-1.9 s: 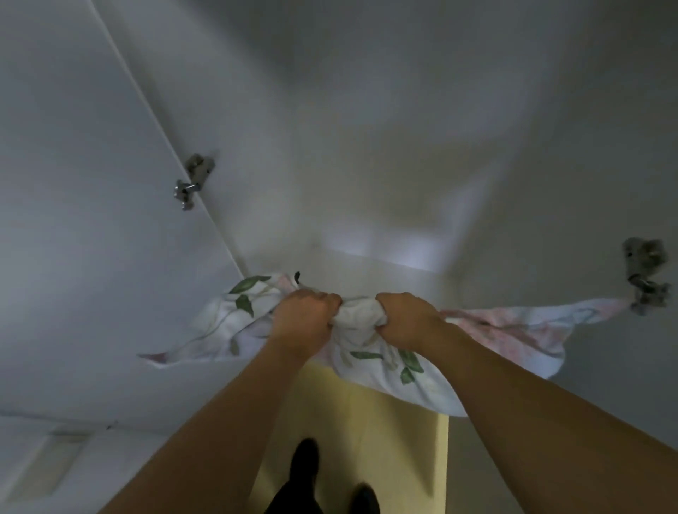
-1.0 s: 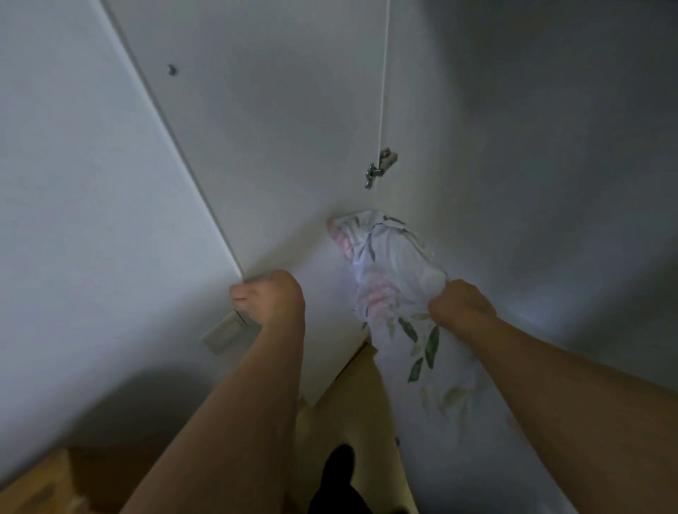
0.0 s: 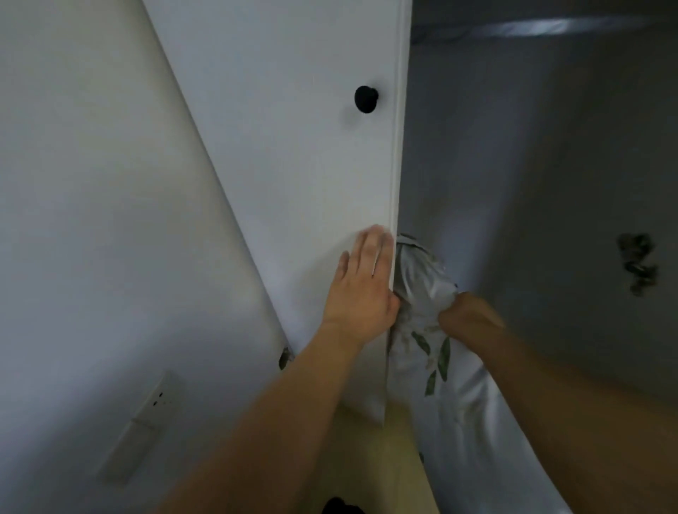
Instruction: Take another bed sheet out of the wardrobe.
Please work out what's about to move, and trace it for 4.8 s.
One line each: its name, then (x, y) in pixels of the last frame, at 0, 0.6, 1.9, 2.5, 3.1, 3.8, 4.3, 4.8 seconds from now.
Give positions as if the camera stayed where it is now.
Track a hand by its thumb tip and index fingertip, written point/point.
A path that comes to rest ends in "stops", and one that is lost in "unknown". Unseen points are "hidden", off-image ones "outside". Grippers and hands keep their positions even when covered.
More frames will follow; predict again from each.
floral pillow: (445, 376) (429, 345) outside outside outside (434, 480) (430, 470) (487, 480)
white wardrobe door with black knob: (312, 180) (318, 133) (408, 340) stops
white wardrobe door with black knob: (600, 285) (600, 285) outside outside (576, 257) (504, 190) (503, 191) (520, 178)
left hand: (388, 292)/(383, 237) (377, 236)/(409, 200) outside outside (478, 433)/(523, 404) (426, 277)/(456, 253) (425, 285)/(456, 254) (456, 412)/(473, 389)
right hand: (449, 314)/(453, 309) (447, 297)/(453, 298) outside outside outside (457, 445)/(472, 439) (445, 424)/(452, 415) (520, 454)/(526, 442)

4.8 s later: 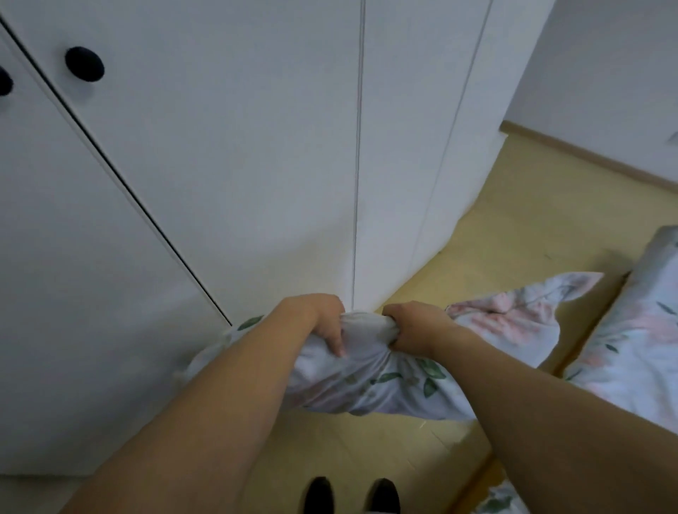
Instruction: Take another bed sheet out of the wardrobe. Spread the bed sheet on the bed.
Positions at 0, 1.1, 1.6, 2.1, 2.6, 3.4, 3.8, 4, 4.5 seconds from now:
floral pillow: (392, 371) outside outside outside outside outside outside outside outside
left hand: (344, 355)/(337, 328) outside outside outside outside outside outside outside outside
right hand: (391, 336)/(387, 325) outside outside outside outside outside outside outside outside

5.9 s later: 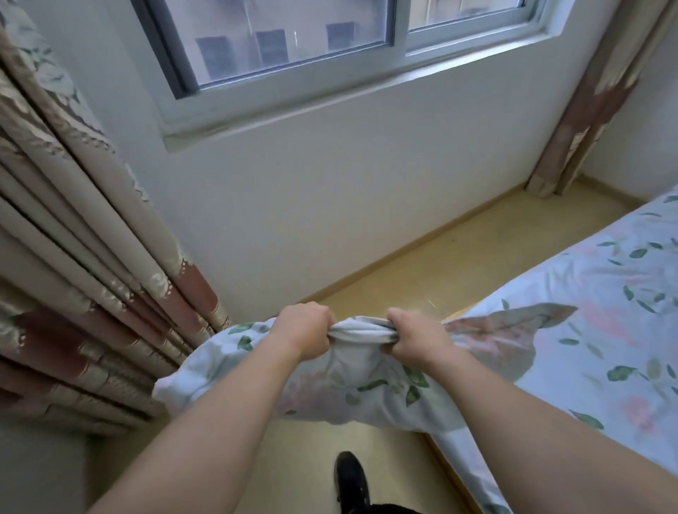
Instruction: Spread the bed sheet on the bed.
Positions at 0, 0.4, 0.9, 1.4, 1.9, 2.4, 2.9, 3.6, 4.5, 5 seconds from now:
floral pillow: (362, 376) (354, 235) (422, 171) (513, 128) (594, 103) outside outside outside outside outside
left hand: (322, 332)/(326, 335) (340, 206)/(341, 205) (423, 149)/(424, 153) (515, 115)/(513, 113) (602, 90)/(601, 92) outside outside outside outside outside
right hand: (385, 341)/(393, 330) (388, 222)/(392, 213) (460, 169)/(459, 162) (547, 133)/(548, 124) (631, 102)/(637, 99) outside outside outside outside outside

